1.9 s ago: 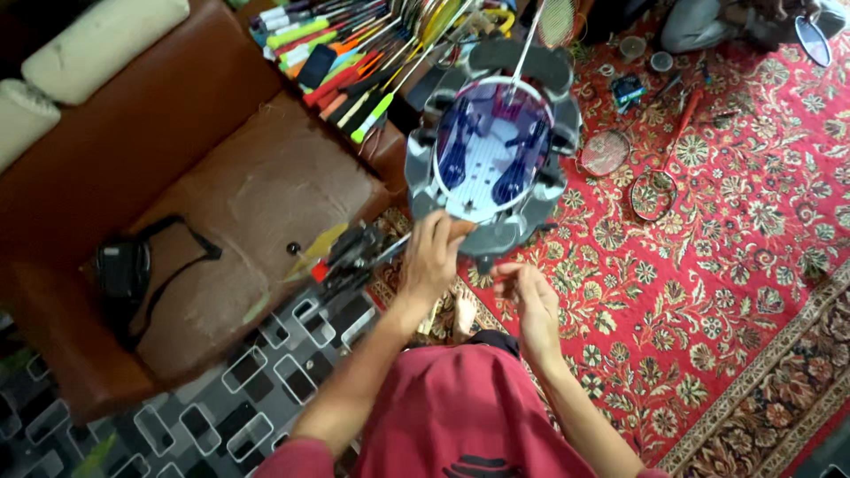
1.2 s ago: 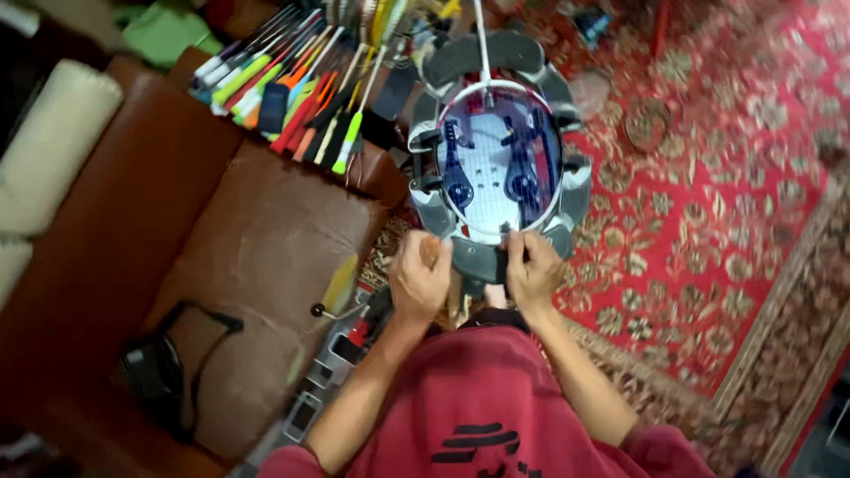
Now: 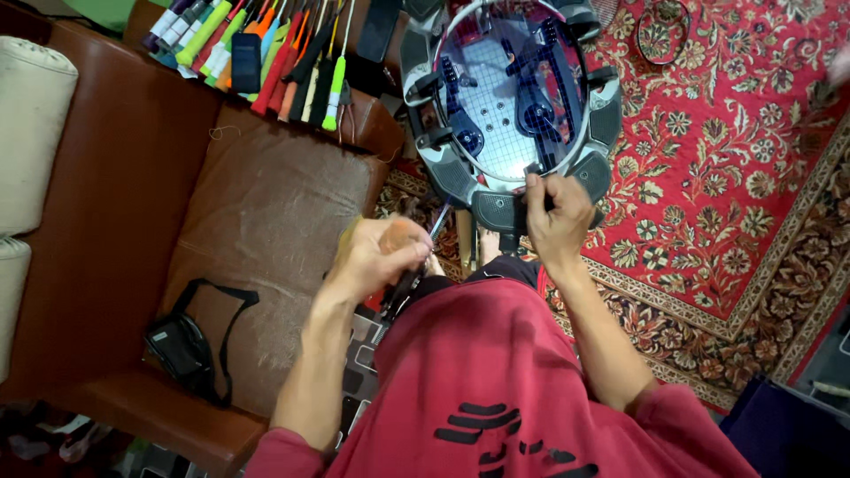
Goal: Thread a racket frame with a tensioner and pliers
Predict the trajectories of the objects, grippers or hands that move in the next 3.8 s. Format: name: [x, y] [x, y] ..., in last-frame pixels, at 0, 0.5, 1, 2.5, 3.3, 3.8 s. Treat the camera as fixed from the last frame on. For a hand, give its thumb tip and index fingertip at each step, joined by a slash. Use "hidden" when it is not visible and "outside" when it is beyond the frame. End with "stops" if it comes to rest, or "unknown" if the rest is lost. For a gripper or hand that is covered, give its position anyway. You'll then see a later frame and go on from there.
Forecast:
orange-handled awl: [398, 235] [409, 271] [466, 242] hidden hidden hidden
stringing turntable with white and pink racket: [510, 92] [527, 158] [539, 177] stops
black and red crank tensioner: [396, 292] [396, 292] [396, 292] [374, 281] [403, 262] [396, 260]
left hand: [430, 252]/[433, 245] [425, 292]/[425, 284] [467, 242]/[472, 237] [367, 266]/[384, 259] [405, 247]/[401, 247] [389, 272]/[393, 276]
right hand: [531, 179]/[534, 207] [466, 243]/[469, 237] [487, 251]/[482, 250] [418, 290]/[417, 284] [403, 286]/[405, 285] [399, 283]/[428, 250]

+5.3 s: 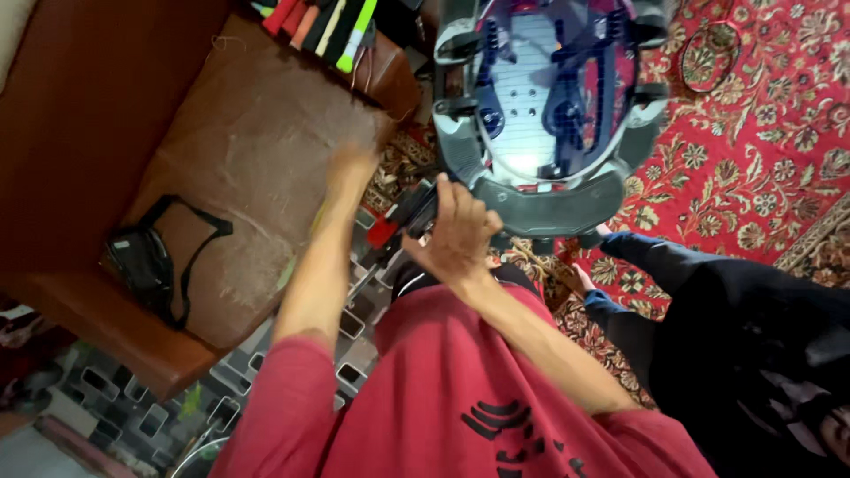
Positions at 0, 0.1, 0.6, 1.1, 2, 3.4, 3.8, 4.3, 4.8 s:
black and red crank tensioner: [405, 220] [401, 220] [392, 237] [381, 247] stops
dark blue swivel string clamp: [490, 106] [490, 106] [490, 106] [490, 106] [492, 96] [494, 93] [495, 90] [509, 142] [497, 105]
left hand: [381, 147]/[373, 156] [382, 175]/[371, 179] [346, 162]/[348, 165] [291, 213]/[285, 204] [405, 122]/[396, 119] [471, 102]/[453, 84] [470, 102]/[451, 85] [472, 103]/[446, 87] [470, 122]/[438, 92]
right hand: [398, 227]/[444, 177] [400, 225]/[447, 175] [441, 234]/[460, 189] [495, 201]/[520, 172] [496, 127]/[496, 98] [502, 58]/[512, 68] [486, 82]/[492, 38] [534, 147]/[528, 122] [510, 148]/[500, 136]

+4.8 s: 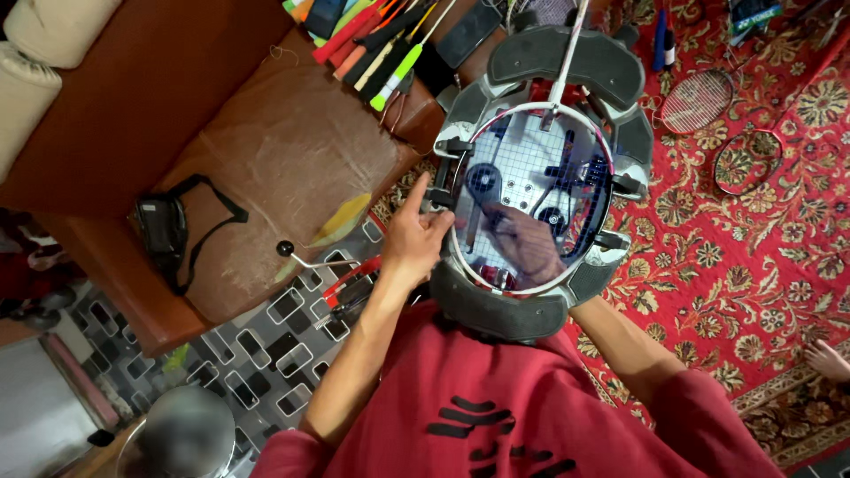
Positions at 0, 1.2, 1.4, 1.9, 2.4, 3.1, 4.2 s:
right hand: [489, 235]/[483, 221] [466, 225]/[462, 200] [464, 227]/[461, 201] [463, 226]/[461, 204] [449, 224]/[453, 201] [470, 153]/[478, 140] [472, 184]/[504, 142]

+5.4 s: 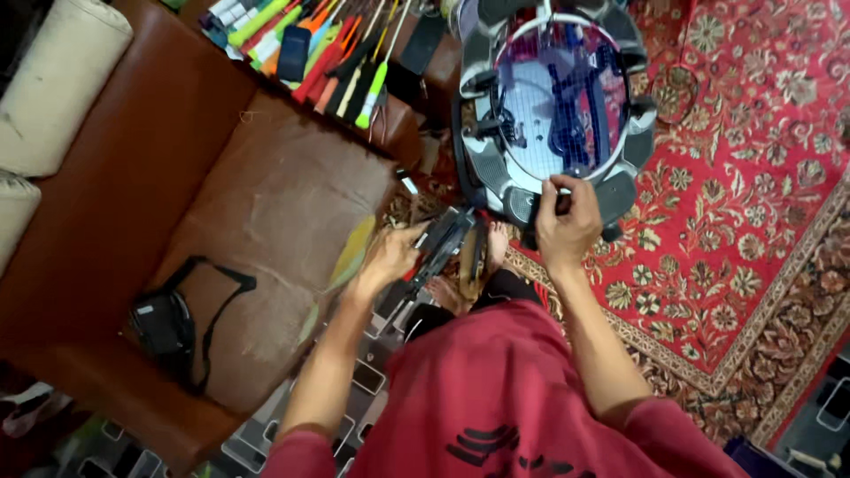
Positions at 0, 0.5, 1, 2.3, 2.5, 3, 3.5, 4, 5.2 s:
stringing turntable with white and pink racket: [560, 101] [569, 98] [586, 84] [584, 92] stops
left hand: [415, 247]/[426, 223] [416, 258]/[427, 236] [450, 229]/[443, 217] [606, 184]/[570, 180] [599, 186]/[573, 183] [595, 186]/[565, 186] [579, 186]/[562, 182] [589, 184]/[560, 186] [613, 159]/[601, 151]
right hand: [549, 178]/[554, 177] [603, 168]/[605, 169] [622, 186]/[621, 182] [612, 190]/[613, 186] [622, 186]/[616, 183] [613, 190]/[606, 188] [609, 191]/[602, 188] [612, 194]/[606, 190] [626, 185]/[620, 181]

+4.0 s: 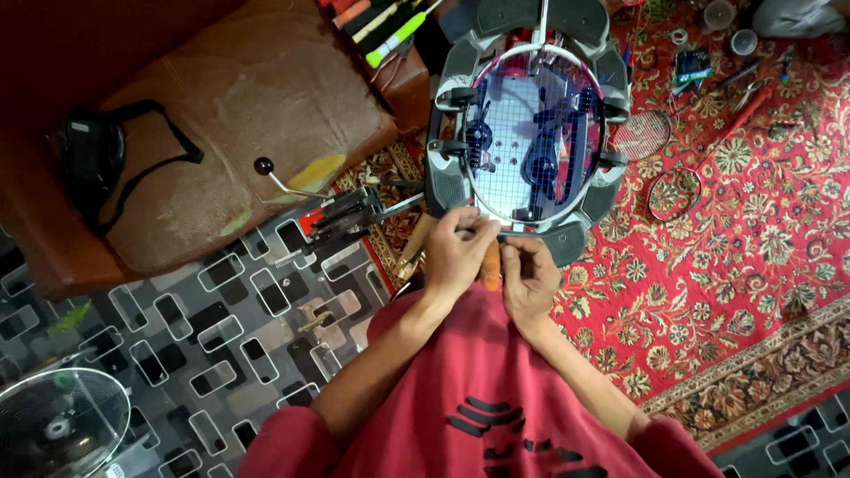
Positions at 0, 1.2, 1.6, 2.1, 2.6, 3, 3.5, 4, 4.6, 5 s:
orange-handled awl: [490, 267] hidden hidden [509, 231] hidden hidden hidden [482, 264] [491, 263] [465, 274]
left hand: [498, 227]/[480, 216] [526, 216]/[522, 203] [559, 204]/[554, 204] [554, 203]/[553, 207] [541, 200]/[541, 189] [531, 200]/[535, 192] [475, 207]/[466, 207] [490, 221]/[474, 210] [497, 221]/[477, 212] [487, 226]/[473, 214]
right hand: [511, 247]/[509, 240] [529, 246]/[526, 240] [542, 241]/[540, 237] [533, 244]/[530, 238] [512, 253]/[512, 252] [502, 252]/[500, 256] [499, 246]/[497, 240] [503, 244]/[500, 236] [513, 242]/[509, 236] [512, 241]/[509, 235]

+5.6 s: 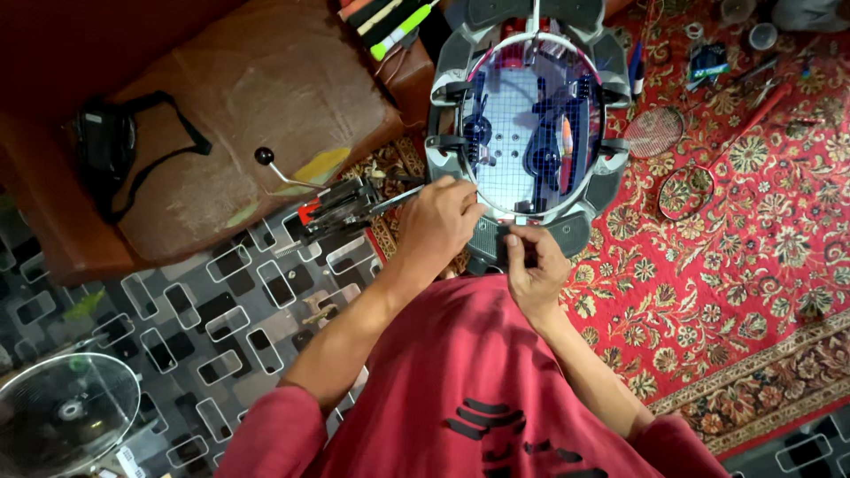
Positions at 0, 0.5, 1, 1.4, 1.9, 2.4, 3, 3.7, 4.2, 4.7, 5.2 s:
orange-handled awl: hidden hidden [458, 257] [451, 256] [458, 211] [483, 264] [504, 265] [513, 260] [475, 272] [470, 277] [484, 273]
left hand: [482, 207]/[473, 194] [476, 205]/[477, 202] [480, 204]/[462, 192] [477, 206]/[472, 193] [470, 210]/[476, 192] [489, 228]/[472, 211] [507, 224]/[489, 212] [512, 221]/[486, 209] [487, 237]/[485, 226] [486, 249]/[486, 234] [496, 237]/[489, 223]
right hand: [513, 235]/[511, 229] [516, 233]/[514, 228] [507, 233]/[503, 228] [510, 232]/[507, 226] [512, 233]/[508, 226] [519, 237]/[514, 232] [535, 235]/[530, 231] [535, 236]/[531, 231] [546, 229]/[542, 224] [528, 220]/[547, 220] [532, 219]/[548, 221]

